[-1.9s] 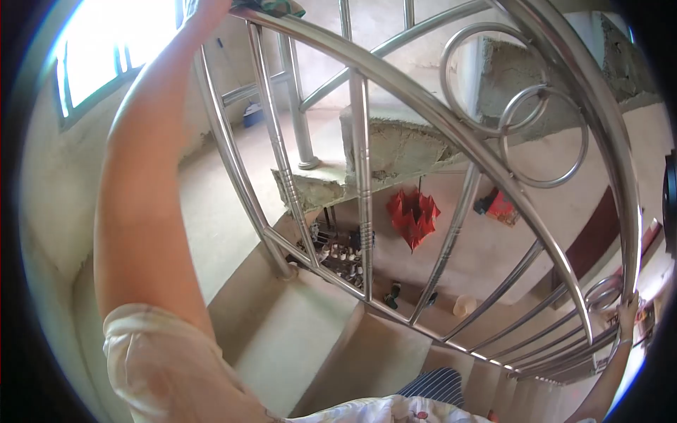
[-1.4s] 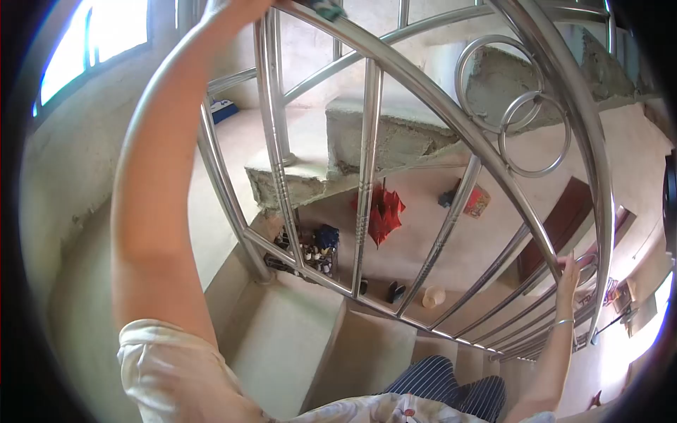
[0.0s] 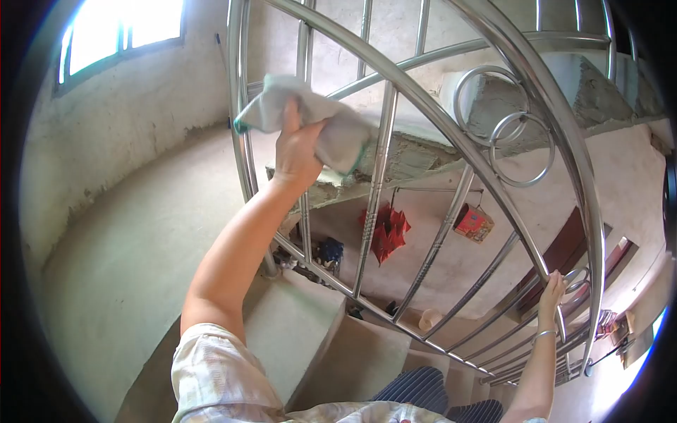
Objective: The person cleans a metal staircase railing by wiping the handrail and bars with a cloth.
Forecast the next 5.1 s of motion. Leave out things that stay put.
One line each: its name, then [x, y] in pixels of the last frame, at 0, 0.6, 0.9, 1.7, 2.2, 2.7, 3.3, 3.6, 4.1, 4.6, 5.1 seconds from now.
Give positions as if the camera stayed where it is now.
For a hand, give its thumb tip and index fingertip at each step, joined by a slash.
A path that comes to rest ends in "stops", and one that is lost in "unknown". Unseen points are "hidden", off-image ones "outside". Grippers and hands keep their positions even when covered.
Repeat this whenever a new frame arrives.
grey cleaning cloth with green trim: [312, 119] [320, 130] [315, 230] [311, 162] [341, 155] [327, 181] [329, 230] [347, 262] [345, 241] [342, 220] [339, 198]
left hand: [314, 132]/[322, 107] [303, 120]/[305, 115] [310, 223]/[312, 217] [302, 166]/[314, 154] [355, 123]/[358, 122] [344, 183]/[342, 179] [314, 221]/[312, 214] [341, 243]/[339, 235] unknown

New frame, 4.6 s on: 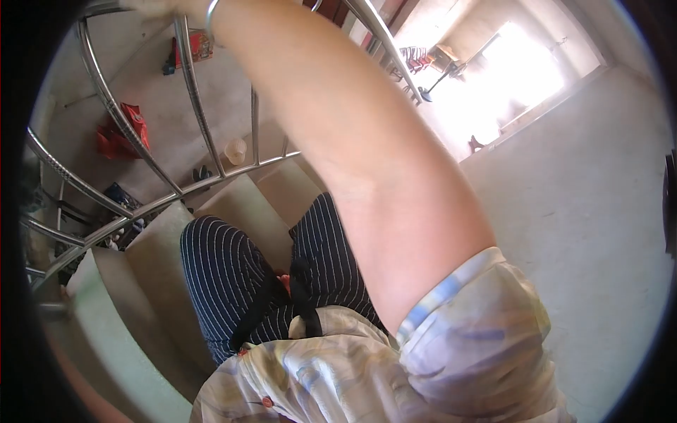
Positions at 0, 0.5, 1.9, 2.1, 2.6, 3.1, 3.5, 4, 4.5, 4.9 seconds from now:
grey cleaning cloth with green trim: hidden hidden [58, 226] hidden [84, 86] [98, 114] [92, 52] [77, 111] [92, 65] [152, 142]
right hand: [120, 12]/[139, 15] [116, 15]/outside [121, 17]/outside [119, 17]/[147, 2] [120, 17]/outside [127, 15]/outside [129, 15]/[148, 1] [131, 16]/outside [133, 21]/outside [135, 23]/outside

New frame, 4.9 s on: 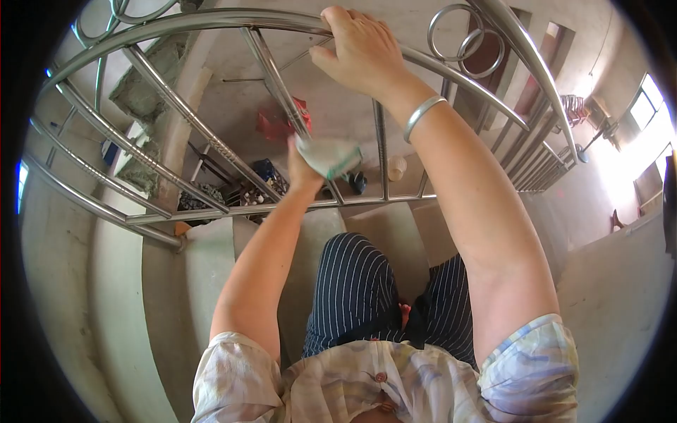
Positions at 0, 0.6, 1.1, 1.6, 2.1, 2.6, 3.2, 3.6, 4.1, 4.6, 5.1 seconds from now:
grey cleaning cloth with green trim: [330, 157] [294, 79] [290, 161] [185, 69] [276, 197] [71, 104] [210, 191] [143, 143] [191, 181] [46, 136] [64, 129]
left hand: [299, 135]/[311, 130] [254, 61]/[277, 57] [270, 154]/[272, 141] [166, 67]/[158, 52] [258, 179]/[264, 175] unknown
right hand: [323, 49]/[332, 25] [322, 11]/[340, 30] [357, 15]/[381, 44] [358, 14]/[386, 46] [359, 14]/[389, 46] [359, 15]/[390, 45] [361, 12]/[391, 45] [358, 14]/[389, 45] [365, 14]/[390, 39] [370, 13]/[392, 37] [377, 18]/[393, 34]

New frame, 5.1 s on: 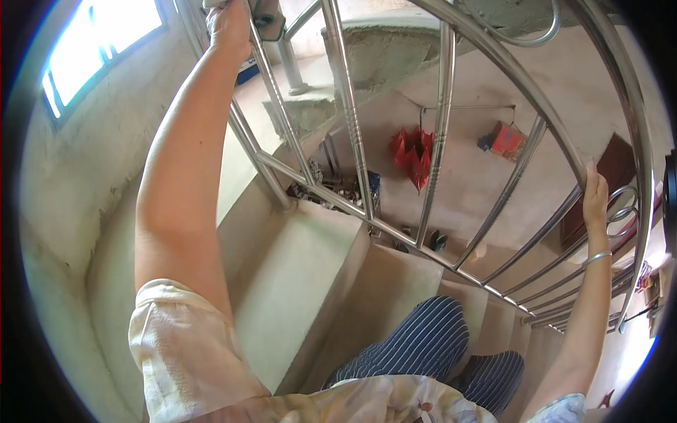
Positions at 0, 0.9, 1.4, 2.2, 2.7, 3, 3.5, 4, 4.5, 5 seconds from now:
grey cleaning cloth with green trim: [259, 18] [289, 170] [295, 176] [321, 185] [276, 168] [295, 178] [290, 176] [366, 215] [337, 188] [342, 194]
left hand: [236, 4]/[239, 11] [288, 177]/[294, 156] [287, 189]/[295, 164] [299, 175]/[323, 172] [265, 156]/[281, 158] [289, 174]/[290, 171] [289, 161]/[282, 157] [360, 217]/[345, 203] [338, 204]/[330, 185] [344, 205]/[337, 188]
right hand: [591, 164]/[588, 178] [593, 165]/[592, 155] [592, 164]/[590, 155] [592, 162]/[591, 162] [592, 163]/[590, 155] [593, 162]/[592, 151] [590, 163]/[591, 150] [589, 159]/[586, 173] [592, 163]/[589, 169] [590, 161]/[585, 182]

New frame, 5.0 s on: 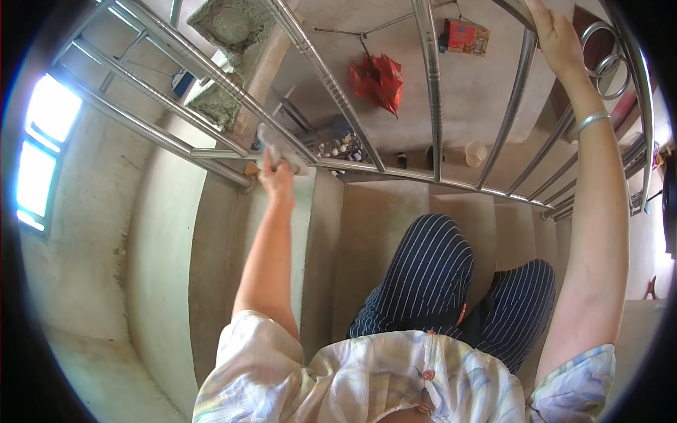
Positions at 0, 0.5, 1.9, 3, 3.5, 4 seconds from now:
grey cleaning cloth with green trim: [280, 150] [304, 155] [358, 168] hidden [358, 153] [361, 164]
left hand: [286, 161]/[274, 146] [309, 163]/[291, 151] [352, 167]/[363, 166] unknown
right hand: outside/[539, 27] outside/[531, 14] outside/[540, 29] unknown

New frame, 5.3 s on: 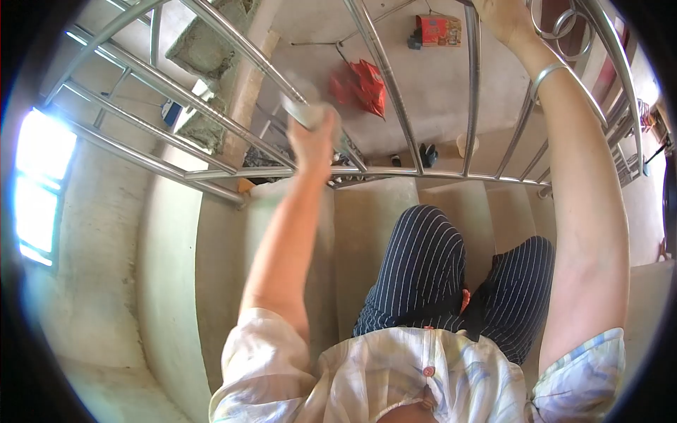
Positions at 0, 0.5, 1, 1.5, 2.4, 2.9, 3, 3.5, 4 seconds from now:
grey cleaning cloth with green trim: [310, 111] [272, 75] [356, 185] [409, 178] [407, 168] [408, 171] [409, 170] [375, 74] [420, 167]
left hand: [331, 111]/[313, 104] [297, 69]/[277, 66] [364, 184]/[351, 179] [396, 173]/[402, 168] [414, 175]/[407, 178] [413, 171]/[405, 174] [417, 172]/[411, 173] [367, 62]/[370, 64] [417, 155]/[412, 167]
right hand: outside/[484, 5] outside [489, 229]/[491, 211] [489, 267]/[491, 261] [488, 274]/[490, 270] [495, 274]/[496, 270] [495, 275]/[496, 271] [485, 274]/[487, 270] [487, 271]/[489, 267]

